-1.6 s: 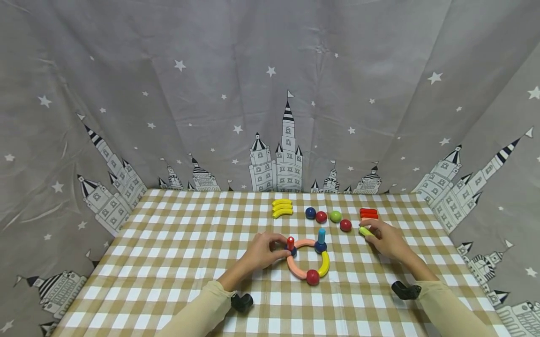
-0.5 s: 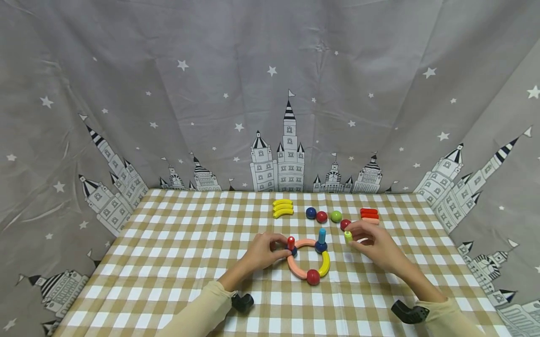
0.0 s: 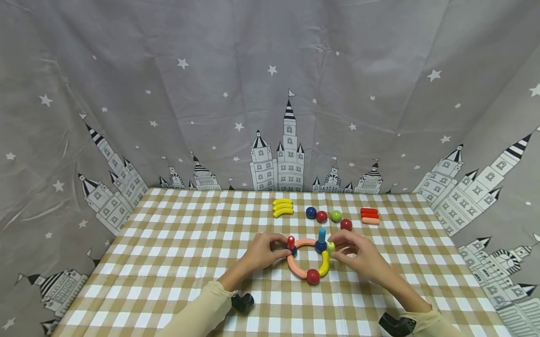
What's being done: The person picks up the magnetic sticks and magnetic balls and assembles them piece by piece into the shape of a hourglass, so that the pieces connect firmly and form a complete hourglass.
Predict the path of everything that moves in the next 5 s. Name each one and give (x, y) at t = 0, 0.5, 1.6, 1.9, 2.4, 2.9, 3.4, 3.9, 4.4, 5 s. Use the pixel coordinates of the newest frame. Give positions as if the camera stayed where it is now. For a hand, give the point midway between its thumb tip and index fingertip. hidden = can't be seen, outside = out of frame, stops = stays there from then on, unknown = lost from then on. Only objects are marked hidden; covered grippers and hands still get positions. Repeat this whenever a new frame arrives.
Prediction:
light green magnetic stick: (331, 248) (318, 261) (314, 267) stops
right hand: (319, 247) (306, 258) (302, 265) (303, 264) (313, 254) (334, 228) stops

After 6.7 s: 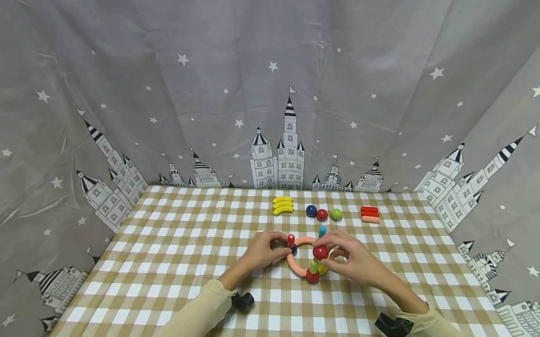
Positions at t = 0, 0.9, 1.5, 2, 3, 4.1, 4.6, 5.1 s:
light green magnetic stick: (314, 267) (314, 267) (313, 269) (311, 266) (310, 264) (309, 263) (306, 262) (302, 261)
red magnetic ball: (321, 252) (316, 257) (314, 257) (309, 252) (308, 250) (306, 247) (303, 245) (301, 245)
right hand: (307, 254) (306, 256) (303, 261) (299, 258) (299, 250) (297, 249) (296, 248) (296, 244)

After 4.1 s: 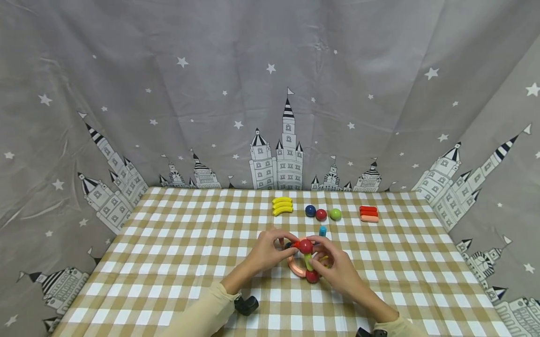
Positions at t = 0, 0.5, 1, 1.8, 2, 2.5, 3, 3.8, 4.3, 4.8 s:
light green magnetic stick: (309, 262) (305, 261) (302, 261) (302, 260) (302, 260) (298, 256) stops
red magnetic ball: (305, 246) (303, 244) (300, 244) (300, 244) (300, 244) (299, 240) (299, 239) (299, 237) (302, 238) (304, 239)
light blue magnetic stick: (322, 231) (322, 231) (322, 231) (322, 236) (321, 237) (320, 241) (320, 243) (316, 246) (314, 244) (312, 248)
left hand: (290, 246) (289, 244) (286, 243) (286, 243) (286, 243) (286, 238) (282, 232) (289, 237) (292, 238) (293, 239)
right hand: (297, 249) (295, 247) (296, 244) (314, 232) (312, 235) (309, 239) (308, 241) (305, 243) (304, 243) (301, 246)

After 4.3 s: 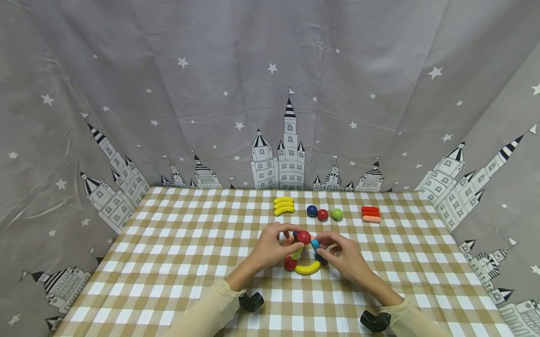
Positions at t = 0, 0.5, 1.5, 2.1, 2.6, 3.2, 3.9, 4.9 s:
right hand: (305, 243) (302, 246) (303, 242) (340, 224) (358, 218) (358, 220) (357, 223) (350, 220)

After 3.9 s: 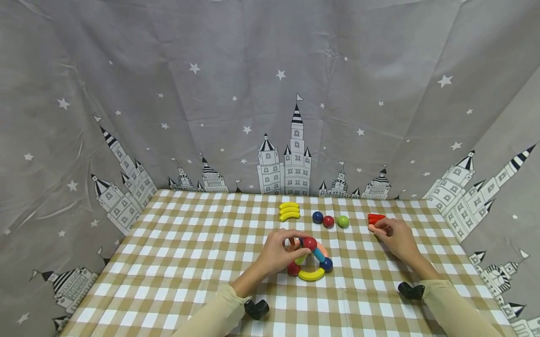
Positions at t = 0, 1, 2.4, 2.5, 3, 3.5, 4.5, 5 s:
peach straight magnetic stick: (375, 229) (371, 230) (333, 226) (329, 225) (312, 231) (309, 233) stops
right hand: (363, 229) (356, 227) (320, 225) (316, 225) (300, 231) (297, 233) (306, 228) (330, 222)

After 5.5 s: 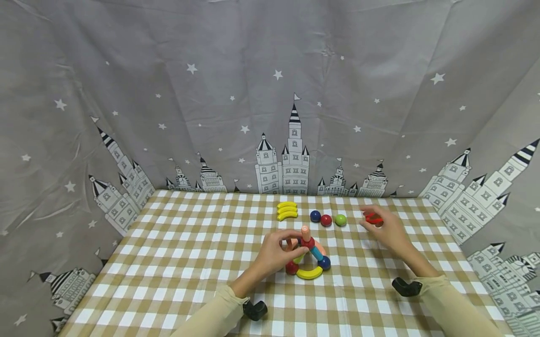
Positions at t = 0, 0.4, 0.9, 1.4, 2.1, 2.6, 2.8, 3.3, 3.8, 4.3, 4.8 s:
red magnetic stick: (375, 221) (375, 221) (375, 222) (374, 224) (372, 226) (369, 221) (367, 221) (350, 223) (331, 228) (319, 234) (318, 233)
right hand: (349, 215) (364, 219) (362, 220) (359, 222) (358, 222) (355, 219) (353, 219) (339, 221) (322, 226) (310, 232) (308, 230)

